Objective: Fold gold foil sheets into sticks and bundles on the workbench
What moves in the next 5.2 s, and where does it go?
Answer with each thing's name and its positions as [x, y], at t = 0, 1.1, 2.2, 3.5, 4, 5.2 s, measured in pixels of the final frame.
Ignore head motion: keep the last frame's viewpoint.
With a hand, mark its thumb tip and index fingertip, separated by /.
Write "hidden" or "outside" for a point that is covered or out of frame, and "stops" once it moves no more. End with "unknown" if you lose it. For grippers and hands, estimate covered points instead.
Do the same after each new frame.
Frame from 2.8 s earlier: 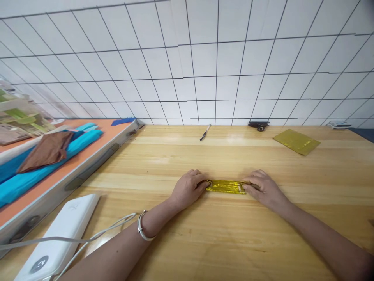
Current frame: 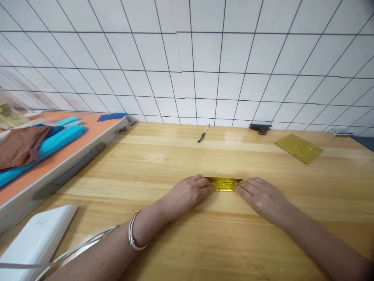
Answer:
left hand: [208, 192]/[213, 192] [206, 187]/[209, 189] [208, 190]/[208, 193] [205, 188]/[205, 190] [205, 189]/[203, 191] [215, 208]/[219, 204]
right hand: [247, 193]/[235, 190] [244, 193]/[237, 191] [245, 193]/[247, 200] [245, 192]/[249, 197] [245, 192]/[251, 197] [248, 193]/[250, 194]

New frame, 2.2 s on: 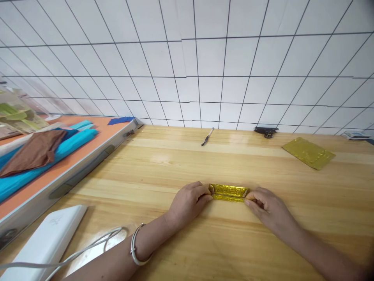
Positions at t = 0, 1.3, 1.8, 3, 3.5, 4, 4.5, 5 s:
left hand: [210, 196]/[210, 198] [208, 193]/[207, 196] [208, 194]/[206, 196] [218, 214]/[221, 211] [224, 218]/[220, 216] [219, 221]/[221, 213] [209, 220]/[222, 208] [209, 212]/[222, 202]
right hand: [248, 200]/[251, 207] [249, 199]/[253, 204] [249, 199]/[256, 205] [252, 200]/[254, 201] [242, 215]/[236, 201] [229, 228]/[228, 203] [253, 217]/[239, 208] [255, 210]/[240, 203]

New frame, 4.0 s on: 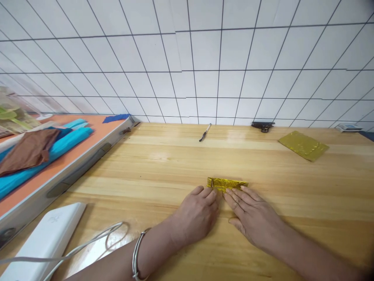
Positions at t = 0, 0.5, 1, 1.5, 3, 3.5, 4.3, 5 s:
folded gold foil strip: [227, 185] [228, 187] [228, 187] [226, 185] [227, 186] [227, 187] [221, 210] [228, 196]
left hand: [218, 212]/[220, 204] [208, 211]/[220, 199] [208, 203]/[221, 194] [216, 207]/[217, 205] [206, 207]/[215, 196] [207, 208]/[215, 195] [221, 232]/[214, 193] [221, 201]/[240, 186]
right hand: [228, 218]/[226, 195] [251, 207]/[238, 199] [253, 201]/[239, 194] [241, 203]/[229, 192] [263, 210]/[243, 197] [256, 213]/[243, 201] [235, 275]/[227, 268] [253, 195]/[240, 183]

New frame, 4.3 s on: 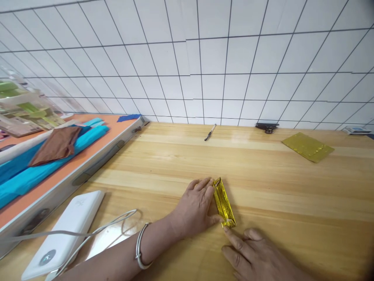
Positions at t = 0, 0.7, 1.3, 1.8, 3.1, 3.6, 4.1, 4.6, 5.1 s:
folded gold foil strip: [224, 203] [231, 191] [229, 192] [230, 190] stops
left hand: [224, 222]/[218, 187] [224, 195]/[242, 182] [219, 187]/[221, 190] [213, 191]/[214, 194] [211, 199]/[217, 189] [212, 201]/[219, 194] [212, 197]/[214, 196] [212, 190]/[211, 195] [212, 190]/[210, 194]
right hand: [235, 260]/[228, 254] [254, 191]/[242, 180] [250, 193]/[240, 184] [254, 189]/[239, 179] [251, 196]/[243, 187] [249, 199]/[243, 188] [251, 196]/[245, 192] [249, 191]/[249, 196] [247, 189]/[250, 193]

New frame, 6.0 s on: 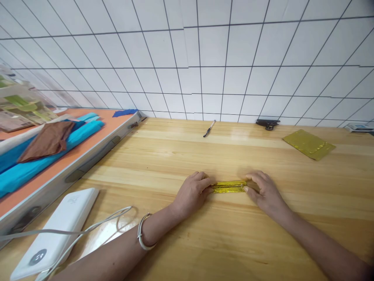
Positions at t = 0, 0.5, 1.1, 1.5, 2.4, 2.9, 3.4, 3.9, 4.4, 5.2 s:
left hand: [211, 187]/[216, 184] [210, 192]/[217, 188] [213, 195]/[216, 193] [214, 207]/[218, 195] [211, 198]/[215, 193] [209, 193]/[214, 190] [209, 194]/[216, 189] [211, 188]/[213, 189] [212, 182]/[207, 186] [211, 187]/[209, 189]
right hand: [248, 187]/[245, 182] [248, 188]/[241, 185] [248, 188]/[241, 183] [244, 198]/[226, 189] [253, 194]/[246, 184] [249, 192]/[246, 189] [251, 192]/[241, 189] [247, 187]/[243, 189] [243, 182]/[246, 187] [247, 188]/[244, 185]

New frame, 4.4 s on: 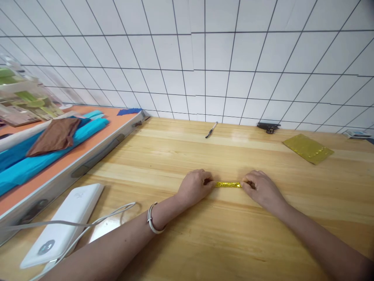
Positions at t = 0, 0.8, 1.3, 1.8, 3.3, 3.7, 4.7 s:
folded gold foil strip: [228, 184] [232, 186] [230, 190] [233, 191] [240, 188] [240, 188] [240, 184]
left hand: [214, 182]/[209, 185] [213, 187]/[211, 189] [213, 188]/[215, 189] [224, 190]/[221, 191] [230, 189]/[238, 189] [228, 185]/[233, 188] [231, 180]/[230, 185]
right hand: [243, 183]/[246, 188] [247, 188]/[244, 186] [247, 190]/[246, 193] [248, 191]/[250, 196] [246, 191]/[247, 197] [248, 191]/[249, 197] [253, 188]/[250, 192]

